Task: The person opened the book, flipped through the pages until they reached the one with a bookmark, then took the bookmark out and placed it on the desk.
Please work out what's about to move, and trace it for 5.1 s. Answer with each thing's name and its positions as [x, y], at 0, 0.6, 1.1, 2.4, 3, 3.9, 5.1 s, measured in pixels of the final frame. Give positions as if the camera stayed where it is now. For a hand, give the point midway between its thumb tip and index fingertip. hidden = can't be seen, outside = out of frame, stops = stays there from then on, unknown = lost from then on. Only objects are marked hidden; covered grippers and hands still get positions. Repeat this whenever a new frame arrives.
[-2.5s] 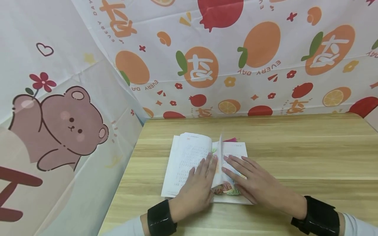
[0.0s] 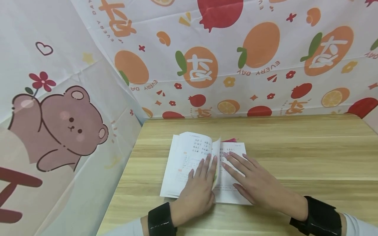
left hand: [205, 176] [198, 184] [200, 188] [209, 191] [195, 172] [197, 190] [207, 186]
right hand: [218, 175] [230, 194] [232, 197] [225, 188] [224, 185] [230, 197] [221, 182]

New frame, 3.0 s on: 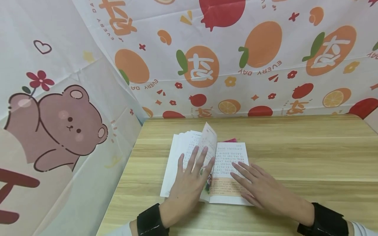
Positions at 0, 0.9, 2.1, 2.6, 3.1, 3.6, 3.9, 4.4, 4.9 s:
left hand: [196, 172] [198, 190] [207, 186] [199, 176] [198, 189] [201, 190] [202, 190] [205, 192] [206, 182]
right hand: [225, 185] [231, 198] [222, 182] [228, 185] [231, 197] unknown

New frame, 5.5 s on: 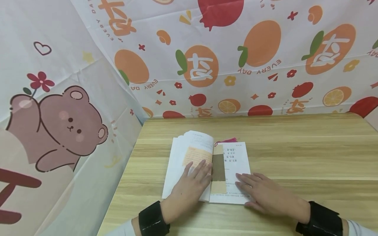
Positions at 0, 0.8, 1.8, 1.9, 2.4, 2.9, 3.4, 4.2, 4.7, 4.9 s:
brown bookmark with pink tassel: [219, 168] [219, 168] [217, 168] [217, 168] [217, 168] [216, 168] [233, 160] [271, 157] [274, 166] [273, 167]
right hand: [229, 194] [231, 195] [216, 165] [216, 162] [212, 162] [209, 161] [227, 152] [264, 149] [267, 159] [268, 162]

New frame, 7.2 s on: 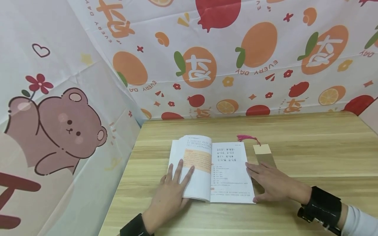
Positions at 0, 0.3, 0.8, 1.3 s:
yellow-covered children's book: [210, 170] [215, 167] [230, 167] [230, 170]
left hand: [182, 182] [194, 181] [219, 186] [231, 191]

